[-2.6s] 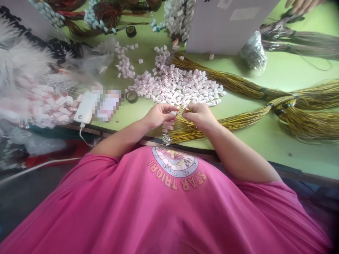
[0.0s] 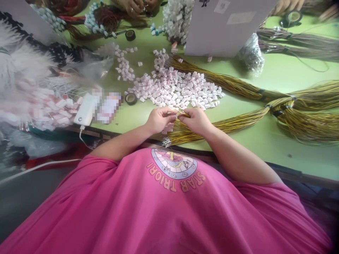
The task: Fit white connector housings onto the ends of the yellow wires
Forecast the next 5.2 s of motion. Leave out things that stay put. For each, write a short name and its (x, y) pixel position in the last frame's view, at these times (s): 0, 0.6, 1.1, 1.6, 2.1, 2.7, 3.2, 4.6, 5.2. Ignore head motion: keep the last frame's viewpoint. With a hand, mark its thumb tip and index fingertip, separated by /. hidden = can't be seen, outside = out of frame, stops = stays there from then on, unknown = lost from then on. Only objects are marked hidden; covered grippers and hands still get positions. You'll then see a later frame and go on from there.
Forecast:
left hand: (179, 118)/(176, 116) (149, 81)/(145, 71) (156, 103)/(157, 91) (155, 108)/(155, 110) (176, 116)/(173, 112) (177, 119)/(175, 118) (166, 114)/(167, 112) (177, 117)/(174, 111) (177, 118)/(175, 115)

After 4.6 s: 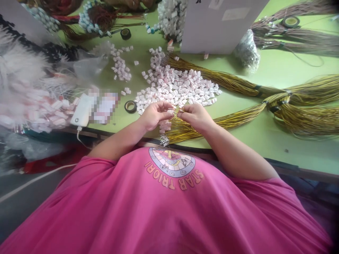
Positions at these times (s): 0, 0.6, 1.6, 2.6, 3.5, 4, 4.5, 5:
left hand: (174, 115)/(171, 109) (174, 116)/(172, 113) (140, 98)/(140, 98) (170, 113)/(170, 110) (170, 114)/(170, 110) (173, 117)/(172, 113) (160, 112)/(160, 109) (138, 100)/(136, 99)
right hand: (177, 115)/(183, 119) (176, 116)/(181, 120) (177, 114)/(176, 116) (176, 114)/(176, 115) (177, 115)/(179, 120) (175, 116)/(180, 121) (174, 115)/(179, 120) (178, 113)/(178, 114)

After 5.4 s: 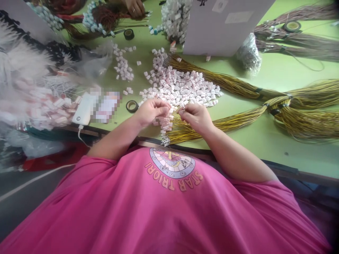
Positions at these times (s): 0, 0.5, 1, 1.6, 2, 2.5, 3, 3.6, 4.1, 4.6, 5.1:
left hand: (169, 109)/(167, 109) (173, 114)/(170, 109) (177, 116)/(175, 113) (176, 116)/(174, 115) unknown
right hand: (179, 112)/(179, 116) (181, 114)/(181, 119) (178, 115)/(180, 120) (176, 115)/(178, 120) (178, 110)/(175, 113) (182, 108)/(178, 108) (181, 112)/(180, 112) (178, 112)/(178, 115) (180, 116)/(176, 117) (181, 115)/(181, 121) (180, 114)/(183, 120)

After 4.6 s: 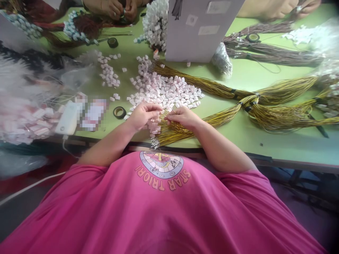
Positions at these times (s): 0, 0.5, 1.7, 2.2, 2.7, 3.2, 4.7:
left hand: (160, 114)/(160, 111) (161, 114)/(162, 111) (162, 120)/(163, 119) (129, 112)/(130, 108) (146, 113)/(145, 109) (159, 118)/(159, 114) (161, 121)/(160, 119)

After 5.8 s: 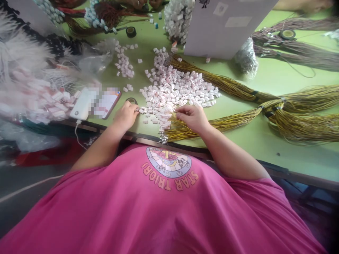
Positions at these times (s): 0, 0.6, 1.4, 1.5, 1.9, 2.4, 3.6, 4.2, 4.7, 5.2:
left hand: (138, 112)/(138, 110) (171, 117)/(168, 113) (173, 118)/(172, 116) (172, 118)/(172, 116) (163, 113)/(165, 110) (144, 105)/(146, 106) (172, 118)/(173, 116) (172, 117)/(173, 115) (168, 117)/(169, 115) (146, 108)/(149, 106)
right hand: (176, 115)/(174, 114) (178, 117)/(179, 120) (174, 118)/(178, 123) (175, 117)/(178, 122) (176, 114)/(176, 119) (177, 116)/(175, 116) (173, 118)/(176, 121) (176, 118)/(177, 120) (175, 117)/(175, 118) (176, 115)/(175, 117)

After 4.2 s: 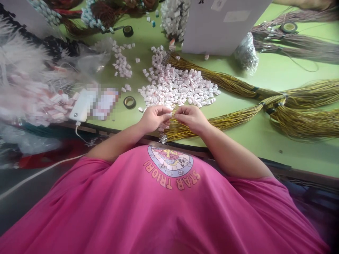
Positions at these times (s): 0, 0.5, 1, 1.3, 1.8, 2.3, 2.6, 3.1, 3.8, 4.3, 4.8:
left hand: (171, 117)/(172, 115) (167, 117)/(168, 114) (145, 108)/(148, 105) (165, 113)/(164, 110) (169, 116)/(168, 111) (156, 111)/(157, 106) (146, 115)/(149, 112) (149, 112)/(150, 110) (168, 114)/(168, 109) (174, 118)/(173, 115) (171, 118)/(171, 114)
right hand: (175, 117)/(176, 119) (174, 116)/(175, 117) (175, 114)/(174, 116) (174, 116)/(175, 120) (175, 118)/(176, 122) (178, 113)/(175, 116) (176, 120)/(175, 117) (176, 118)/(175, 120) (177, 117)/(175, 122) (175, 117)/(174, 121) (180, 112)/(179, 114)

